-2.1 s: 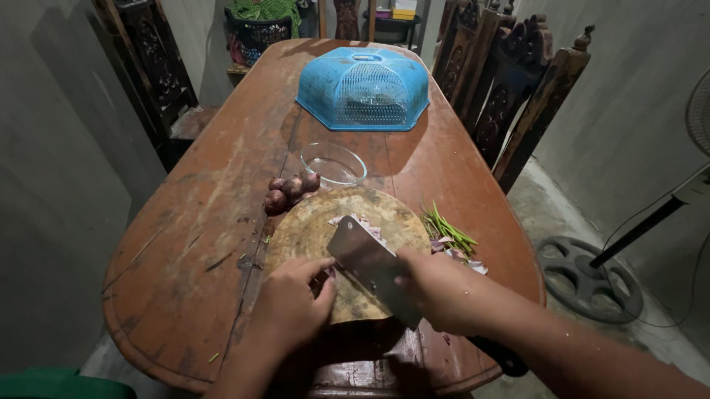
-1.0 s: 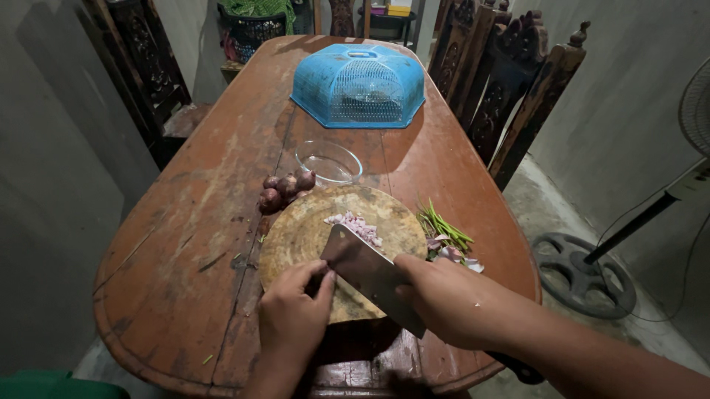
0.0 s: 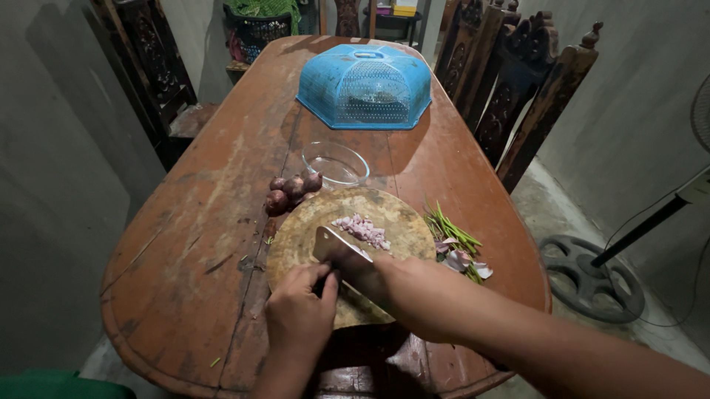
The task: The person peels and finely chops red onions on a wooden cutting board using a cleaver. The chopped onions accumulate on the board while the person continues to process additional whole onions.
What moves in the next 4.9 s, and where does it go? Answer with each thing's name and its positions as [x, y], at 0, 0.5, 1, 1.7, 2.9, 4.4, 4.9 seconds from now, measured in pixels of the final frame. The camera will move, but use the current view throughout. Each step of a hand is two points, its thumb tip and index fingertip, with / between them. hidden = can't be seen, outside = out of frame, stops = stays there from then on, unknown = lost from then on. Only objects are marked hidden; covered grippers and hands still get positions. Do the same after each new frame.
steel cleaver with black handle: [361, 266] [386, 230] [410, 227] stops
peeled red onion half, sliced: [333, 269] [345, 262] [347, 258] [355, 257] [340, 257] [334, 255] [350, 257]
left hand: [333, 275]/[326, 267] [327, 278]/[323, 258] [334, 269]/[341, 230] [343, 266]/[343, 255] [337, 263]/[332, 244] [331, 268]/[327, 228] [344, 270]/[346, 270]
right hand: [374, 288]/[381, 276] [404, 240]/[403, 229] [425, 237]/[436, 236] stops

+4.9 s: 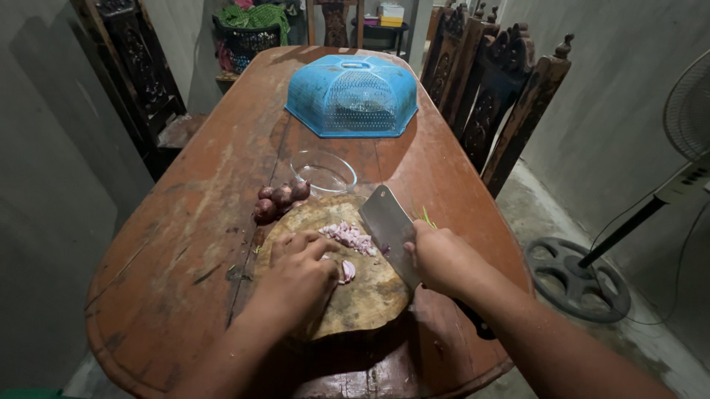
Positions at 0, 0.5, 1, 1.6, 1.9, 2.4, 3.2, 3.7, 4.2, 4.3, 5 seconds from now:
steel cleaver with black handle: [393, 235] [392, 236] [391, 236] [392, 236] [393, 235] [392, 236] [391, 236] [394, 232] [365, 252] [361, 254] [352, 250]
peeled red onion half, sliced: [336, 266] [318, 265] [318, 265] [323, 265] [327, 270] [317, 264] [318, 263] [318, 261] [321, 264] stops
left hand: [330, 279]/[332, 279] [315, 254]/[309, 250] [316, 260]/[313, 255] [319, 264]/[321, 253] [333, 295]/[337, 286] [310, 252]/[312, 244] [327, 271]/[327, 253] [317, 269]/[317, 259] stops
right hand: [407, 244]/[417, 241] [407, 245]/[420, 244] [406, 244]/[420, 246] [407, 245]/[420, 244] [406, 245]/[422, 244] [406, 247]/[419, 244] [405, 246]/[420, 243] [409, 243]/[419, 243] [379, 259]/[385, 253] [381, 265]/[387, 262] [374, 266]/[372, 252]

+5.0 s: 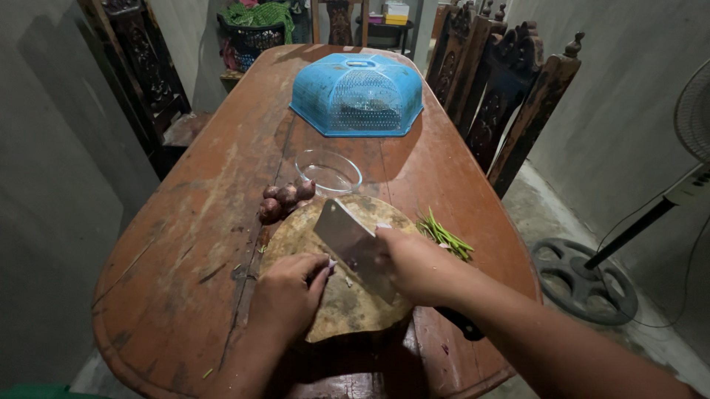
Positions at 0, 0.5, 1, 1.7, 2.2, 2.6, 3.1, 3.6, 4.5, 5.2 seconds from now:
steel cleaver with black handle: [359, 248] [359, 261] [345, 248] [351, 256] [347, 245] [354, 249] [337, 246] [348, 237] [331, 239] [342, 248]
right hand: [381, 265]/[379, 251] [389, 288]/[384, 259] [350, 265]/[358, 253] [386, 280]/[371, 254] [358, 251]/[359, 241] [375, 261]/[375, 253] [348, 275]/[357, 267] [366, 246]/[368, 239] [340, 260]/[347, 244] [359, 262]/[367, 253]

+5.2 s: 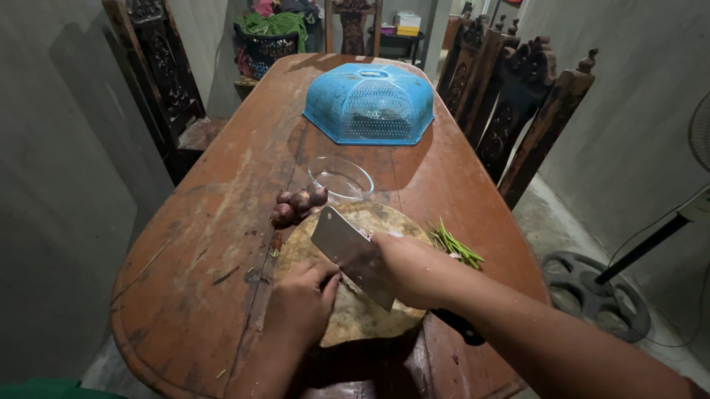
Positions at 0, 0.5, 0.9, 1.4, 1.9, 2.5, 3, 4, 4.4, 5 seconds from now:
steel cleaver with black handle: [355, 255] [334, 243] [327, 243] [368, 253] [362, 266] [331, 246] [351, 256] [341, 246] [349, 262] [324, 249]
right hand: [371, 269]/[379, 260] [353, 269]/[357, 255] [353, 268]/[352, 255] [392, 273]/[388, 260] [387, 285]/[382, 260] [354, 271]/[361, 254] [371, 270]/[374, 260] [358, 266]/[364, 255] [374, 285]/[376, 267] [350, 279]/[350, 266]

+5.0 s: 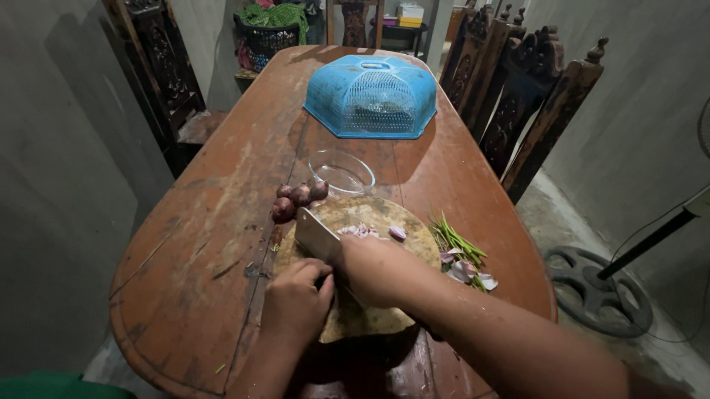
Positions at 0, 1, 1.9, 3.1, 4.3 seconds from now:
steel cleaver with black handle: [324, 244] [345, 259] [343, 243] [407, 209] [436, 227]
peeled red onion half, sliced: hidden [333, 273] [329, 270] [346, 264] hidden
small red onion wedge: [397, 233] [397, 233] [397, 233] [397, 233] [404, 214]
left hand: [330, 276]/[327, 269] [330, 277]/[327, 270] [317, 273]/[311, 264] [367, 293]/[325, 219] [402, 216]/[398, 210]
right hand: [349, 274]/[350, 261] [360, 286]/[373, 271] [366, 254]/[367, 248] [427, 219]/[429, 212] [445, 240]/[453, 236]

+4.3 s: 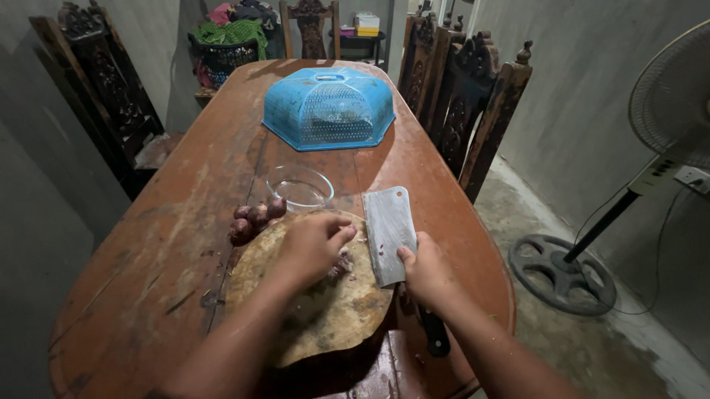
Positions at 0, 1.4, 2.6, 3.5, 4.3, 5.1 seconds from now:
steel cleaver with black handle: [392, 236] [314, 293] [314, 291] [300, 273] [279, 285] [319, 263]
small red onion wedge: [348, 229] [295, 311] [297, 313] [295, 306] [292, 317] [290, 311]
left hand: [352, 230]/[349, 224] [296, 316]/[292, 304] [296, 316]/[293, 308] [294, 317]/[288, 314] [292, 322]/[287, 316] [290, 317]/[309, 297]
right hand: [401, 248]/[410, 244] [348, 304]/[343, 286] [362, 306]/[340, 279] [334, 294]/[328, 280] [331, 318]/[323, 293] [346, 276]/[348, 258]

